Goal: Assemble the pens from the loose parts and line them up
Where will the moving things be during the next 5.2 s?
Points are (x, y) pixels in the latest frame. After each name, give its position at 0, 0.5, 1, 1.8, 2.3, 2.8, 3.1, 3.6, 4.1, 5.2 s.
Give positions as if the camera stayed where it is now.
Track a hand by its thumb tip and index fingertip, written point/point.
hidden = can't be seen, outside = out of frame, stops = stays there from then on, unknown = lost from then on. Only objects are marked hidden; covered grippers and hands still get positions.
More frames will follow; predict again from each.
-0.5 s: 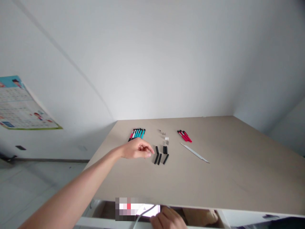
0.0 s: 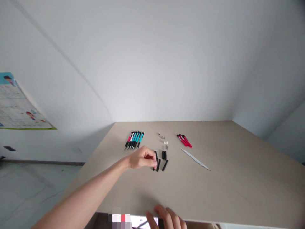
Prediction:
pink pen barrel: (188, 141) (188, 141) (188, 141) (187, 141) (168, 140) (154, 144) (155, 144) (155, 145) (156, 144) (154, 138)
left hand: (157, 166)/(154, 170) (155, 154)/(149, 160) (152, 144)/(148, 151) (154, 144)/(153, 152) (158, 145)/(157, 139) (155, 144)/(155, 144) (155, 144)/(155, 144) (155, 144)/(156, 144) (156, 144)/(156, 145) (152, 139)/(155, 145)

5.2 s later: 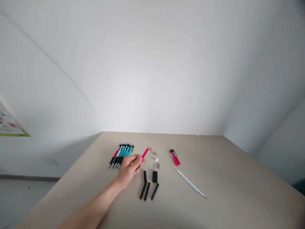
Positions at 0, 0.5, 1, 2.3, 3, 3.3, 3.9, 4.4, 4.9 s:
pink pen barrel: (144, 155) (142, 153) (145, 155) (144, 166) (146, 164) (148, 167) (145, 164) (140, 171) (137, 167)
white ink refill: hidden hidden hidden (170, 182) (168, 154) (164, 159) (156, 160) (151, 169) (148, 162)
left hand: (143, 157)/(145, 164) (141, 155)/(142, 163) (144, 157)/(145, 161) (143, 164)/(145, 169) (146, 164)/(148, 167) (147, 167)/(150, 171) (143, 163)/(147, 165) (147, 170)/(149, 173) (144, 165)/(145, 170)

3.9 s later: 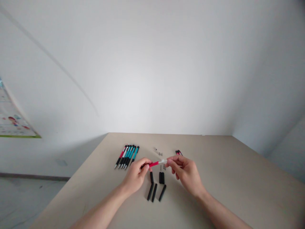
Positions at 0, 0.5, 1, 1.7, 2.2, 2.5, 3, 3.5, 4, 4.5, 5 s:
pink pen barrel: (152, 165) (147, 173) (144, 169) stops
white ink refill: (163, 162) (158, 171) (155, 163) (154, 164) (154, 164) (155, 165) (155, 167) (156, 169) (155, 172) (155, 167) (154, 166)
small metal spring: hidden hidden (166, 167) (166, 167) (166, 167) (166, 166) (161, 165) (162, 167) (158, 171) (158, 166) (158, 165)
left hand: (150, 164)/(153, 166) (154, 171)/(156, 175) (151, 166)/(151, 172) (150, 164)/(149, 173) (150, 165)/(148, 174) (150, 166)/(149, 174) (151, 167)/(150, 176) (151, 169)/(151, 177) (153, 171)/(152, 178) (151, 168)/(150, 175) (151, 167)/(150, 175)
right hand: (168, 159)/(167, 164) (162, 169)/(162, 176) (171, 163)/(167, 162) (163, 162)/(160, 157) (168, 168)/(167, 166) (168, 168)/(167, 167) (165, 165)/(160, 167) (166, 166)/(162, 168) (163, 165)/(160, 167) (164, 159)/(159, 157) (167, 160)/(162, 158)

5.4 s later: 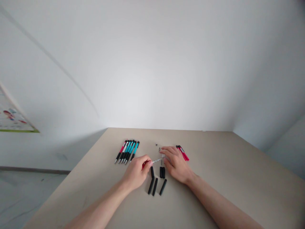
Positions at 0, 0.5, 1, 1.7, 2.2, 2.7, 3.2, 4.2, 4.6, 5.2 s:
black pen tube: (163, 187) (163, 187) (163, 187) (163, 187) (161, 174) (170, 139) (173, 131) (164, 153) (162, 157) (157, 164)
left hand: (151, 162)/(151, 169) (151, 161)/(150, 169) (151, 161)/(150, 168) (150, 160)/(149, 169) (150, 160)/(148, 169) (150, 161)/(149, 169) (149, 159)/(148, 167) (149, 159)/(147, 168) (149, 159)/(148, 168) (155, 169)/(154, 168)
right hand: (166, 159)/(159, 153) (162, 163)/(157, 156) (162, 167)/(156, 160) (169, 181)/(164, 181) (167, 174)/(164, 177) (177, 153)/(171, 152) (175, 136)/(174, 133) (169, 151)/(169, 152) (168, 155)/(167, 155) (162, 164)/(159, 164)

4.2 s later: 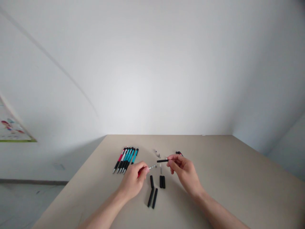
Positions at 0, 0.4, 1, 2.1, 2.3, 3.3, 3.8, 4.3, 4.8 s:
pink pen barrel: (140, 171) (140, 172) (145, 176) (146, 179) (146, 180) (149, 174) (142, 167) (139, 166) (143, 174)
black pen tube: (163, 161) (161, 165) (155, 174) (154, 178) (156, 178) (156, 175) (150, 162) (148, 160) (152, 170)
left hand: (148, 168)/(146, 177) (148, 168)/(147, 178) (154, 178)/(153, 177) (154, 181)/(153, 184) (155, 181)/(154, 184) (151, 174)/(151, 180) (146, 167)/(147, 166) (146, 164)/(146, 168) (152, 172)/(150, 176)
right hand: (168, 160)/(168, 159) (166, 163)/(166, 163) (161, 174)/(158, 173) (158, 177)/(161, 185) (161, 177)/(160, 183) (162, 173)/(166, 184) (160, 166)/(158, 172) (157, 172)/(153, 174) (161, 165)/(162, 168)

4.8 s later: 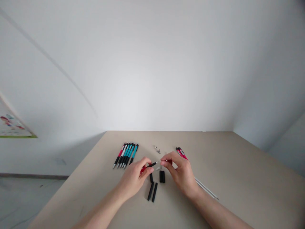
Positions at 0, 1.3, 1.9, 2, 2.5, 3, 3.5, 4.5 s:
black rubber grip: (163, 177) (163, 177) (164, 176) (164, 176) (165, 164) (162, 166) (161, 167) (156, 173)
left hand: (152, 167)/(150, 170) (149, 165)/(150, 170) (150, 164)/(148, 173) (150, 164)/(148, 174) (151, 166)/(149, 174) (153, 172)/(150, 178) (153, 172)/(152, 176) (155, 176)/(155, 174)
right hand: (162, 160)/(162, 163) (170, 168)/(165, 169) (166, 182)/(163, 173) (166, 182)/(163, 174) (169, 170)/(162, 163) (167, 168)/(158, 168) (166, 168)/(158, 166) (163, 176)/(157, 169)

